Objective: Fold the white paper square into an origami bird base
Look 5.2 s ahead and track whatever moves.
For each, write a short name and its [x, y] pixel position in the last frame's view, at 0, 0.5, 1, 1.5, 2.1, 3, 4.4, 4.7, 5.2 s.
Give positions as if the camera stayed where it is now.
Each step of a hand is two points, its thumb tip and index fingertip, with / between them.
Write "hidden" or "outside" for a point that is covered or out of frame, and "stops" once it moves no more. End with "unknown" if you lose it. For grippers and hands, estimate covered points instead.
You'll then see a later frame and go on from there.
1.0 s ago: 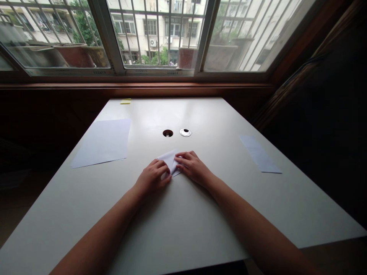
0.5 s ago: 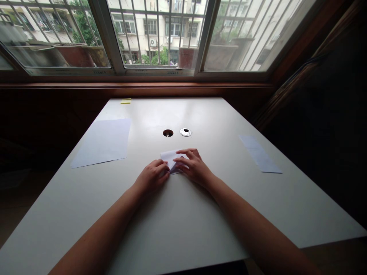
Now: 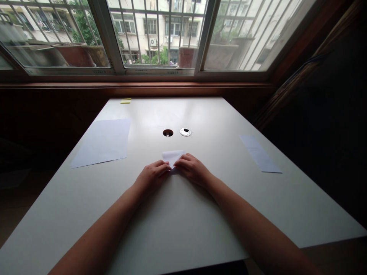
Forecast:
folded white origami paper: [173, 160] [173, 160] [173, 159] [173, 163] [178, 168] [173, 163] stops
left hand: [168, 172]/[172, 171] [170, 173]/[175, 169] [169, 173]/[174, 170] [171, 176]/[173, 177] [173, 182]/[184, 182] [171, 179]/[183, 177] [169, 182]/[179, 182] [170, 184]/[180, 183] [168, 185]/[180, 184]
right hand: [178, 167]/[175, 167] [179, 166]/[175, 167] [178, 168]/[176, 168] [178, 167]/[176, 162] [181, 164]/[176, 157] [180, 163]/[179, 162] [178, 167]/[174, 162] stops

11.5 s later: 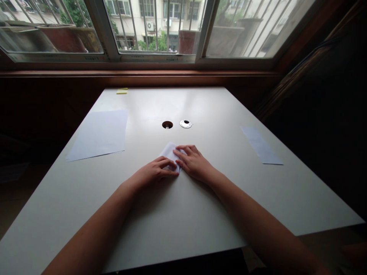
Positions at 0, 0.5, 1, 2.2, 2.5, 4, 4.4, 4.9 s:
folded white origami paper: [170, 155] [170, 155] [171, 155] [172, 155] [174, 156] [178, 161] stops
left hand: [166, 175]/[181, 175] [166, 177]/[181, 176] [168, 177]/[184, 173] [170, 173]/[181, 165] [171, 175]/[182, 167] [172, 183]/[185, 180] [172, 184]/[185, 182] [174, 185]/[186, 182]
right hand: [178, 162]/[173, 151] [177, 161]/[175, 149] [177, 160]/[174, 150] [179, 158]/[173, 152] [180, 154]/[176, 147] [185, 155]/[182, 156] stops

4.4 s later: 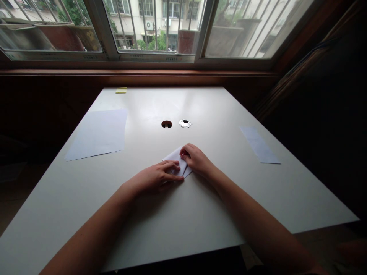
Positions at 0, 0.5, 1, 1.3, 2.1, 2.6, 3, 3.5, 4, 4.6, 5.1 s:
left hand: [171, 184]/[184, 181] [173, 184]/[185, 181] [173, 184]/[184, 181] [170, 185]/[183, 185] [170, 184]/[186, 179] [171, 184]/[188, 176] [172, 177]/[183, 171] [171, 174]/[181, 167] [171, 174]/[182, 167] [171, 174]/[181, 167] [170, 171]/[181, 165]
right hand: [184, 156]/[182, 156] [184, 155]/[182, 156] [183, 155]/[182, 155] [183, 156]/[182, 156] [183, 155]/[181, 156] [183, 155]/[182, 156] [188, 149]/[186, 148] [180, 157]/[184, 150] [182, 147]/[187, 145] [180, 150]/[183, 151] [180, 158]/[182, 155]

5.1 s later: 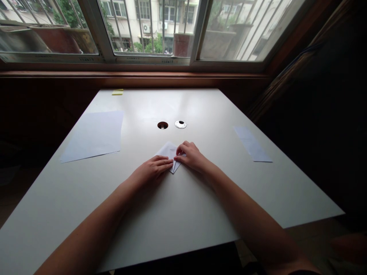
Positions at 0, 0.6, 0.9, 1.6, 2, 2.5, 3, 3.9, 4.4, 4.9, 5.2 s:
left hand: [165, 170]/[176, 165] [165, 170]/[175, 164] [165, 169]/[176, 164] [166, 170]/[175, 164] [165, 169]/[174, 164] [164, 165]/[169, 155] [167, 169]/[170, 155] [165, 169]/[168, 154] [163, 163]/[165, 162] [160, 161]/[162, 161] [160, 158]/[161, 158]
right hand: [175, 158]/[177, 155] [171, 173]/[177, 168] [173, 169]/[177, 168] [172, 169]/[177, 167] [175, 162]/[171, 154] [174, 160]/[170, 150] [175, 156]/[171, 147] [176, 162]/[171, 154] [174, 170]/[170, 159] [175, 161]/[171, 162] [175, 161]/[172, 161]

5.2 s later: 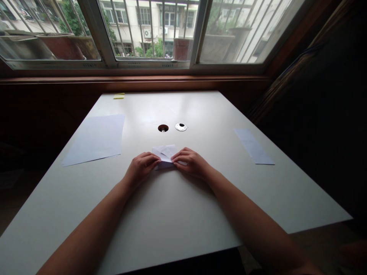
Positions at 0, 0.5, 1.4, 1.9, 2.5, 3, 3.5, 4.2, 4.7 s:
folded white origami paper: [166, 157] [165, 158] [162, 163] [161, 163] [165, 159] [163, 163] [169, 161] [169, 164] [174, 169]
left hand: [160, 162]/[161, 162] [160, 161]/[161, 160] [157, 158]/[155, 159] [156, 158]/[155, 159] [164, 168]/[163, 168] [160, 160]/[161, 153] [166, 169]/[171, 156] [165, 167]/[167, 165] [165, 171]/[169, 165]
right hand: [175, 164]/[172, 164] [175, 165]/[172, 166] [171, 169]/[165, 167] [169, 177]/[170, 175] [175, 167]/[173, 168] [175, 165]/[169, 162] [181, 156]/[175, 152] [173, 166]/[170, 153] [178, 159]/[174, 150]

